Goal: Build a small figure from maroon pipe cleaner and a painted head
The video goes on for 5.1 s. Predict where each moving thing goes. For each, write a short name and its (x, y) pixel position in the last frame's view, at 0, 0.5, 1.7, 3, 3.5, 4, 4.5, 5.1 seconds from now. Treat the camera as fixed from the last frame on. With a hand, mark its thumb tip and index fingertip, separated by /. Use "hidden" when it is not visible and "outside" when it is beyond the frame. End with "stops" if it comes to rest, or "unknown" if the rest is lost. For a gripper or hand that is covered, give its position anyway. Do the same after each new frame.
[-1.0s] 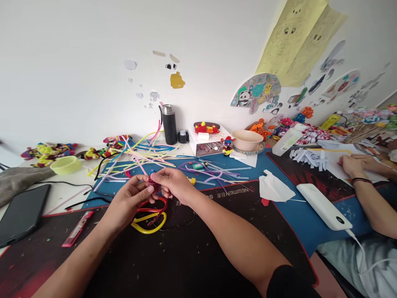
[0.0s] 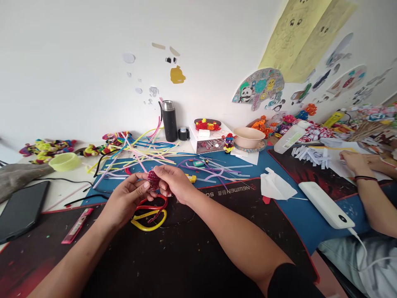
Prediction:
maroon coiled pipe cleaner body: (153, 180) (154, 182) (147, 176) (143, 176) (145, 178) (146, 179) stops
left hand: (152, 183)/(150, 179) (154, 186)/(150, 182) (155, 183)/(143, 176) (150, 181)/(144, 170) (153, 183)/(145, 173) (152, 185)/(146, 174) (154, 186)/(148, 175) (154, 186)/(149, 176)
right hand: (151, 165)/(155, 177) (149, 169)/(157, 177) (147, 169)/(154, 177) (147, 174)/(150, 178) (150, 178)/(150, 184) (152, 180)/(151, 187) (152, 182)/(153, 188) (152, 183)/(157, 188)

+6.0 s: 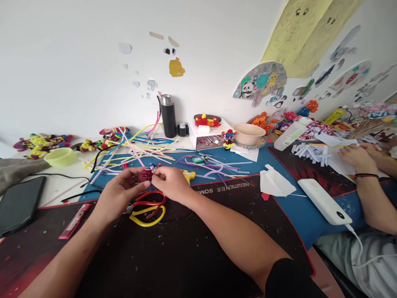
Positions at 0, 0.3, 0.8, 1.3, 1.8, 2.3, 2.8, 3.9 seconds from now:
maroon coiled pipe cleaner body: (146, 175) (146, 175) (145, 175) (144, 177) (141, 176) (142, 180) (140, 183) (137, 182)
left hand: (152, 180)/(147, 171) (150, 179)/(147, 171) (144, 179)/(144, 171) (147, 176)/(146, 172) (145, 175)/(142, 171) (150, 179)/(148, 176) (146, 178)/(146, 175) (137, 178)/(138, 178)
right hand: (150, 178)/(152, 183) (151, 179)/(154, 183) (150, 177)/(153, 181) (149, 180)/(152, 184) (145, 174)/(149, 177) (145, 180)/(152, 185) (144, 179)/(150, 184) (138, 174)/(149, 182)

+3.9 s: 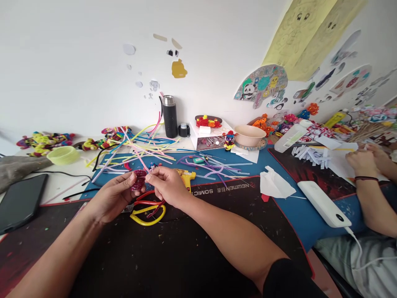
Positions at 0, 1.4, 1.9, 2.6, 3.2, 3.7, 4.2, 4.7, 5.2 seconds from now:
maroon coiled pipe cleaner body: (138, 180) (135, 187) (138, 179) (133, 178) (140, 178) (141, 178) (142, 179) (141, 190) (128, 188)
left hand: (139, 177)/(140, 177) (140, 177)/(143, 179) (138, 178)/(142, 175) (134, 177)/(140, 165) (140, 178)/(143, 169) (145, 176)/(145, 169) (148, 181)/(148, 173) (147, 182)/(149, 183) (128, 183)/(137, 175)
right hand: (140, 173)/(150, 181) (137, 182)/(145, 190) (139, 176)/(148, 185) (145, 168)/(152, 174) (139, 179)/(146, 177) (145, 175)/(152, 182) (142, 178)/(149, 185) (142, 184)/(149, 191) (140, 176)/(150, 185)

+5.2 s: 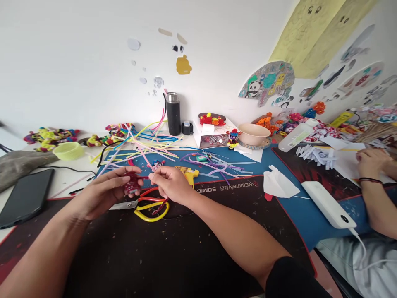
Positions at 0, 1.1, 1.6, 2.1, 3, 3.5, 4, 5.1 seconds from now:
maroon coiled pipe cleaner body: (131, 185) (110, 169) (107, 167) (71, 164) (134, 169) (142, 171) (142, 176) (145, 182)
left hand: (132, 180)/(140, 172) (112, 155)/(114, 162) unknown
right hand: (144, 173)/(153, 182) (154, 164)/(162, 174) (173, 148)/(179, 158) (184, 143)/(187, 152) (149, 163)/(153, 159) (150, 163)/(154, 171) (151, 161)/(156, 172) (144, 166)/(155, 176)

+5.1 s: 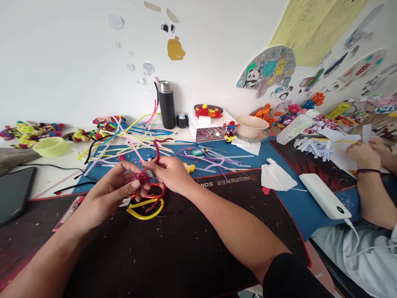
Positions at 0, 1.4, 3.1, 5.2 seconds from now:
maroon coiled pipe cleaner body: (136, 180) (125, 169) (125, 167) (78, 158)
left hand: (143, 182)/(142, 177) (123, 169)/(125, 175) unknown
right hand: (134, 163)/(148, 172) (130, 170)/(139, 176) (137, 170)/(138, 177) (138, 168)/(140, 172)

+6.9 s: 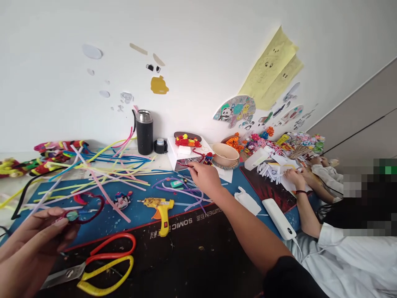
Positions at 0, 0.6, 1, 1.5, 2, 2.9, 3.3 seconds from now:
maroon coiled pipe cleaner body: hidden (49, 220) (32, 227) (33, 228) (5, 234) (42, 231) (50, 243)
scissors with red and yellow handles: (86, 271) (88, 269) (91, 265) (107, 241) (135, 245) (114, 270) (121, 264)
right hand: (190, 168)/(187, 165) (103, 284)/(109, 254) (106, 274)/(101, 259) (111, 264)/(110, 245) (127, 266)/(113, 274) outside (115, 293)/(93, 291)

